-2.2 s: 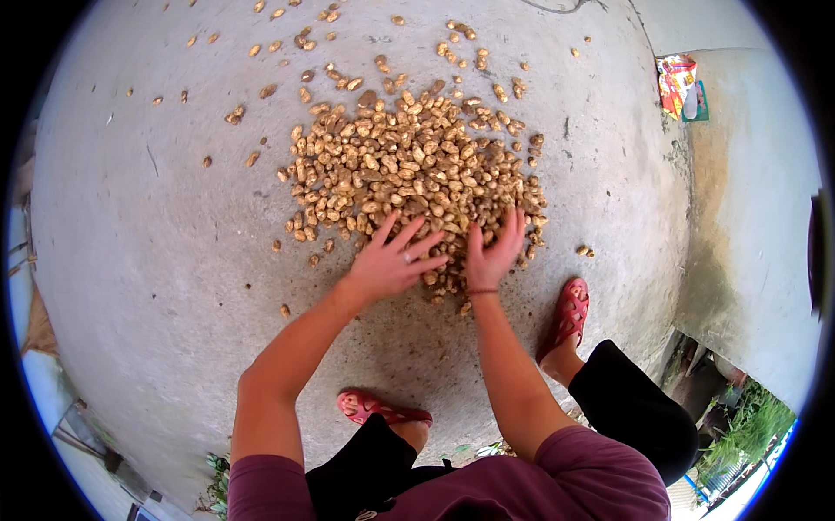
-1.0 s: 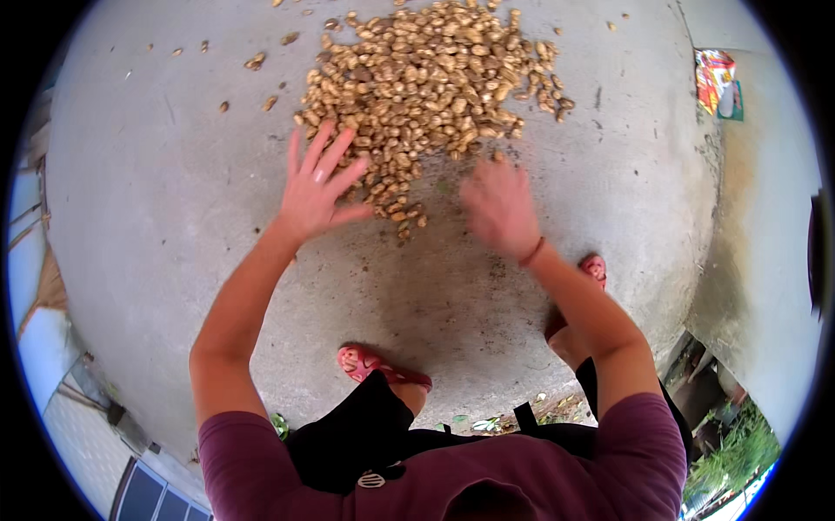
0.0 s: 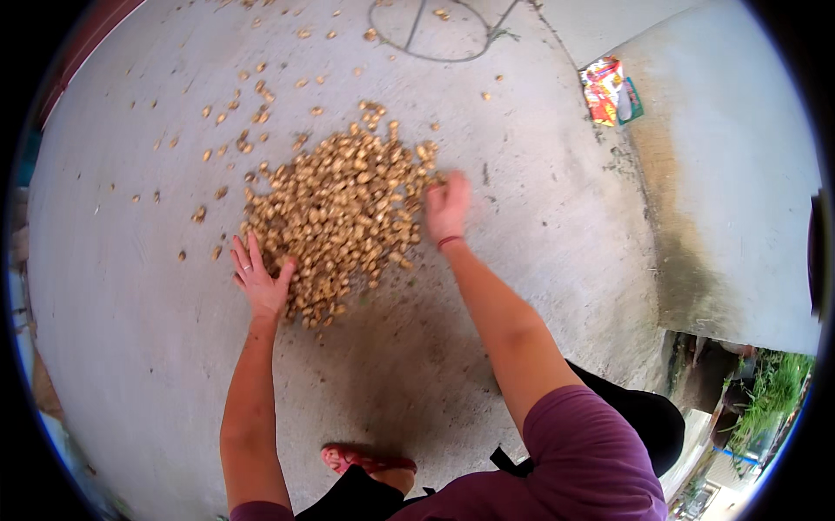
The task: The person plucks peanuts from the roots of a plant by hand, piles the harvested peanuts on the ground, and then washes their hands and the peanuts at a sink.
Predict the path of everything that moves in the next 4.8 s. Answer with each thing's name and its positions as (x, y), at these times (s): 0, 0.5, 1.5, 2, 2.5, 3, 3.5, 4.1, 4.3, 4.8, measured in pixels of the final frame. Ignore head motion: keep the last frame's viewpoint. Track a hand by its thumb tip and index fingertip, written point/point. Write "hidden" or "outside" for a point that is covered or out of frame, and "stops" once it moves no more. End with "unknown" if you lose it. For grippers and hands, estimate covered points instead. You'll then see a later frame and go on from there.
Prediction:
small heap of soil-covered peanuts: (337, 215) (339, 219) (334, 229) (334, 229) (334, 229) (334, 229) (334, 229) (334, 229) (334, 229) (325, 235)
metal-frame stool with red patterned seat: (441, 23) (441, 23) outside (632, 150) stops
left hand: (289, 260)/(248, 235) (331, 265)/(294, 211) (336, 259)/(296, 214) (325, 245)/(298, 208) (186, 234)/(163, 218) (206, 226)/(198, 205) (177, 206)/(156, 190) (194, 170)/(196, 154) (191, 143)/(181, 127) (272, 187)/(280, 155)
right hand: (434, 190)/(446, 174) (483, 86)/(497, 78) outside (677, 173)/(672, 166) (513, 131)/(502, 132) (269, 161)/(269, 159) (253, 155)/(253, 133) (262, 168)/(258, 140) (245, 142)/(242, 119) (308, 158)/(291, 141)

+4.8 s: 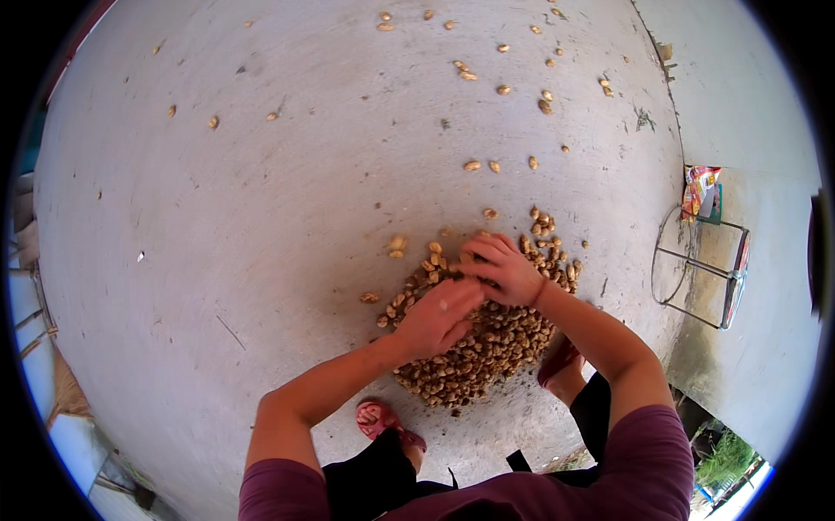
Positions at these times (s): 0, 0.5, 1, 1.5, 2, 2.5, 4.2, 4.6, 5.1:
small heap of soil-covered peanuts: (476, 332) (481, 326) (496, 308) stops
left hand: (465, 323)/(481, 294) (471, 266)/(469, 231) (432, 134)/(430, 107) (426, 135)/(425, 109) (428, 145)/(422, 116) (434, 144)/(429, 116) (218, 342)/(197, 331) (132, 448)/(98, 431) (217, 146)/(188, 147)
right hand: (482, 267)/(469, 246) (490, 241)/(483, 225) (541, 222)/(535, 208) (577, 49)/(584, 45) (575, 27)/(585, 20) (555, 43)/(557, 29) (502, 129)/(500, 100) unknown

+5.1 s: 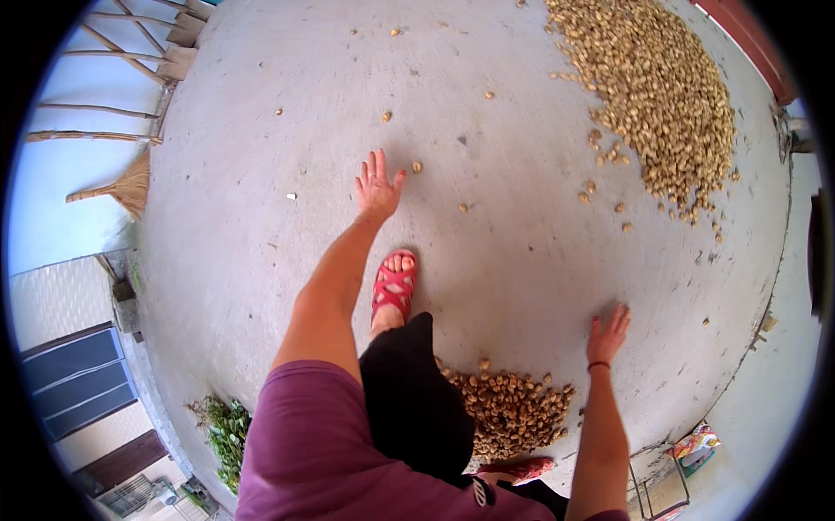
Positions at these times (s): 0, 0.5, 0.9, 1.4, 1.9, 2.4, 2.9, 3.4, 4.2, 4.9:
left hand: (399, 173)/(375, 152) (459, 169)/(458, 150) (282, 113)/(266, 116) (346, 52)/(331, 42) (422, 82)/(422, 57) (528, 87)/(526, 57) (572, 185)/(591, 151) (598, 195)/(619, 187) stops
right hand: (590, 321)/(610, 300) (454, 235)/(458, 208) (496, 199)/(507, 170) (472, 155)/(476, 130) (464, 158)/(472, 134) (513, 144)/(525, 123) (622, 173)/(646, 168) (654, 336)/(669, 342) (690, 247)/(706, 246) (696, 220)/(688, 212)

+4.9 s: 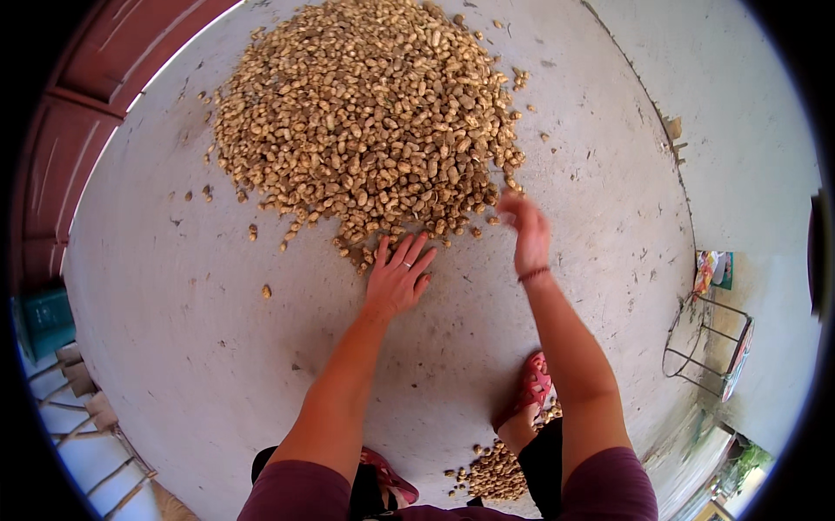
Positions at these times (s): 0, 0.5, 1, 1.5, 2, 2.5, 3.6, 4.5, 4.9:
single peanut pod: hidden hidden hidden hidden hidden outside outside (171, 488) (165, 459)
left hand: (427, 277)/(432, 251) (459, 317)/(459, 274) outside outside outside outside outside outside outside
right hand: (520, 204)/(506, 201) (506, 251)/(450, 240) (691, 427)/(684, 439) (723, 440)/(716, 448) unknown

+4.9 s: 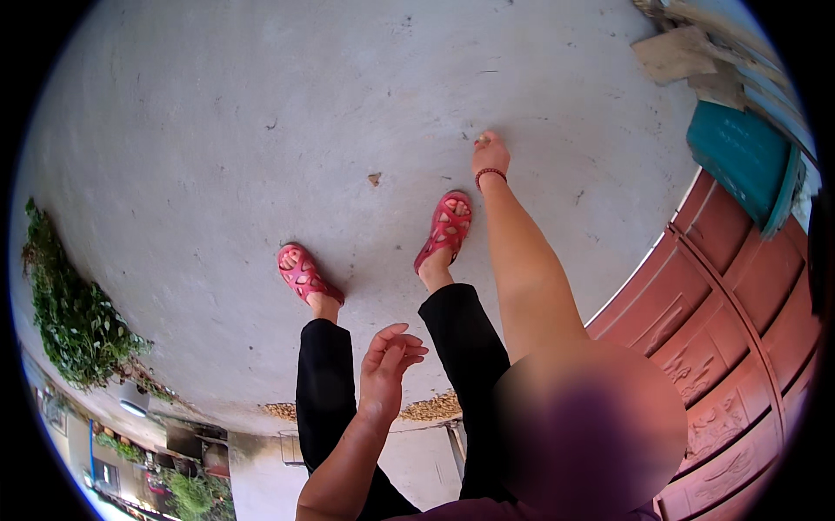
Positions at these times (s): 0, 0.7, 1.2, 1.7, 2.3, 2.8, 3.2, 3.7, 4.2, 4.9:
single peanut pod: (484, 138) outside hidden hidden hidden hidden hidden hidden hidden hidden
left hand: (401, 345)/(407, 329) (373, 437)/(412, 425) unknown
right hand: (481, 143)/(485, 138) (403, 426)/(402, 422) unknown

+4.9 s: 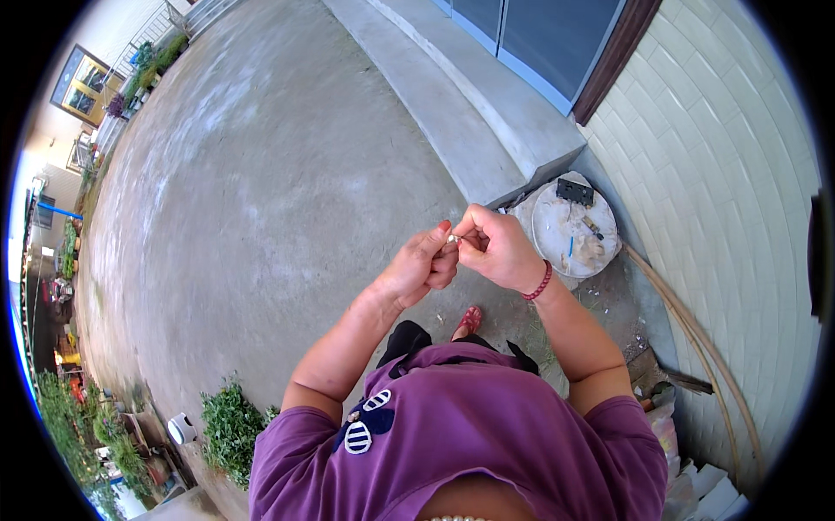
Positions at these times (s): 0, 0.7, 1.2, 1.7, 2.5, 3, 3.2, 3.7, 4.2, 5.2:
single peanut pod: (453, 240) (473, 112) hidden hidden hidden hidden hidden hidden hidden hidden
blue-gray mesh door curtain panel: (558, 42) (558, 42) (558, 42) outside outside outside outside hidden hidden hidden
blue-gray mesh door curtain panel: (476, 18) (476, 18) (476, 18) (476, 18) outside outside outside hidden hidden hidden
left hand: (438, 218)/(439, 252) (456, 97)/(445, 115) (420, 78)/(430, 60) outside outside outside outside outside outside (697, 1)/(697, 3)
right hand: (463, 243)/(466, 238) (477, 114)/(479, 110) (525, 79)/(524, 86) outside outside (563, 41)/(567, 44) (545, 64)/(550, 71) (562, 49)/(564, 57) (616, 9)/(615, 11) (697, 4)/(697, 7)

